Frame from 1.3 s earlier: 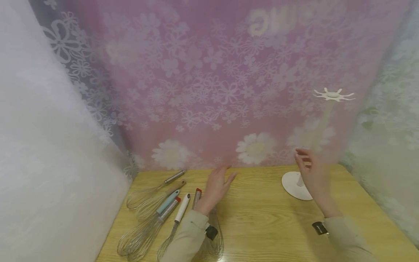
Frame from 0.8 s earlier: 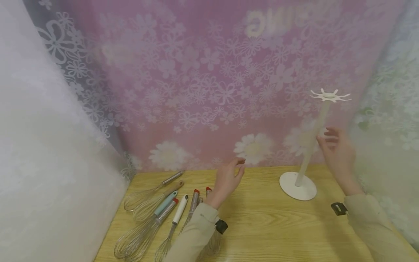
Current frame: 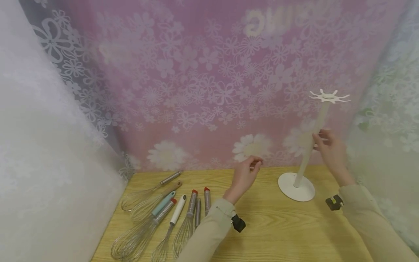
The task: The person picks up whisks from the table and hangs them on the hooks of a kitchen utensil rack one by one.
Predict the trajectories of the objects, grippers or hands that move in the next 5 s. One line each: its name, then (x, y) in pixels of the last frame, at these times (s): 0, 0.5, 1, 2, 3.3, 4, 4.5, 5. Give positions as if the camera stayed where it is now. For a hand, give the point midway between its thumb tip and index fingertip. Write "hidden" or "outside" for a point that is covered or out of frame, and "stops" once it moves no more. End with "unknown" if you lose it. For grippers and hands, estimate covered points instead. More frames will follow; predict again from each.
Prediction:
white utensil rack: (312, 145) (312, 145) (308, 147) (297, 156) (293, 157) (285, 159) (277, 160) (270, 159)
left hand: (267, 161) (270, 165) (279, 165) (291, 164) (295, 167) (288, 167) (281, 168) (275, 169)
right hand: (319, 133) (319, 133) (315, 136) (303, 146) (300, 139) (292, 139) (284, 141) (277, 141)

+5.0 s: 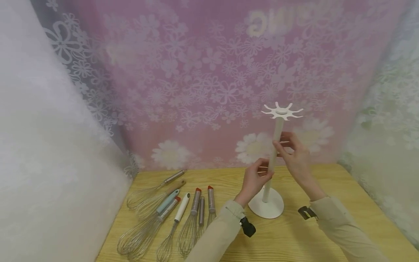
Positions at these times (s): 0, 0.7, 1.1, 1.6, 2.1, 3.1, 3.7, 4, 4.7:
white utensil rack: (273, 157) (264, 159) (259, 158) (253, 159) (245, 161) (236, 163) stops
left hand: (277, 167) (269, 167) (264, 168) (258, 169) (252, 169) (243, 171) stops
right hand: (279, 139) (268, 139) (264, 140) (257, 141) (249, 142) (239, 144) stops

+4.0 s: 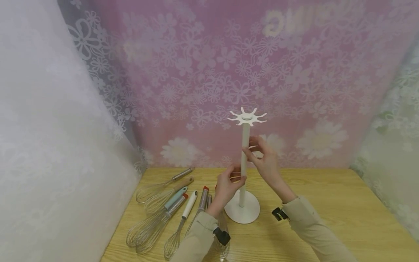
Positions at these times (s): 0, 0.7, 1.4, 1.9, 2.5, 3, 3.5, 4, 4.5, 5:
left hand: (250, 172) (250, 172) (251, 173) (251, 173) (251, 174) (250, 174) (251, 174) (241, 167) (230, 176) (224, 186)
right hand: (248, 144) (249, 145) (279, 125) (262, 124) (257, 124) stops

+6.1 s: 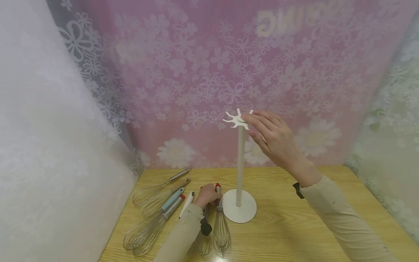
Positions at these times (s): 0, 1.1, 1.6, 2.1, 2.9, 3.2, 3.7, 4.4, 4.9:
steel whisk with red cap: (221, 218) (220, 213) (220, 208) (222, 199) (222, 186) (222, 182) (220, 171) (218, 157) (216, 149)
left hand: (224, 196) (226, 185) (227, 181) (227, 174) (226, 166) (225, 163) (223, 153) (222, 139) (221, 130)

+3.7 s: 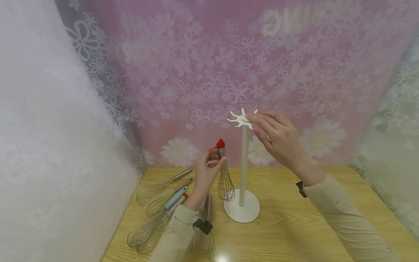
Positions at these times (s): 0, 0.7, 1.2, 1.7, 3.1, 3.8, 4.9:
steel whisk with red cap: (224, 170) (222, 157) (221, 149) (221, 142) (227, 146) (231, 147) (232, 147)
left hand: (227, 153) (226, 138) (225, 129) (228, 122) (237, 127) (240, 129) (240, 131)

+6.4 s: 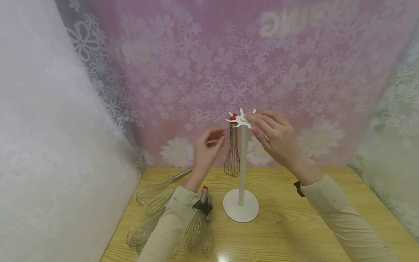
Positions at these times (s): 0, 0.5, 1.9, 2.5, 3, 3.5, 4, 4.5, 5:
small all-steel whisk: (208, 225) (208, 225) (208, 225) (208, 225) (211, 224) (213, 223) (213, 220) (214, 210) (215, 199)
left hand: (229, 134) (224, 144) (216, 185) (213, 197) (218, 208) (220, 213) (222, 204) (222, 192) (219, 181)

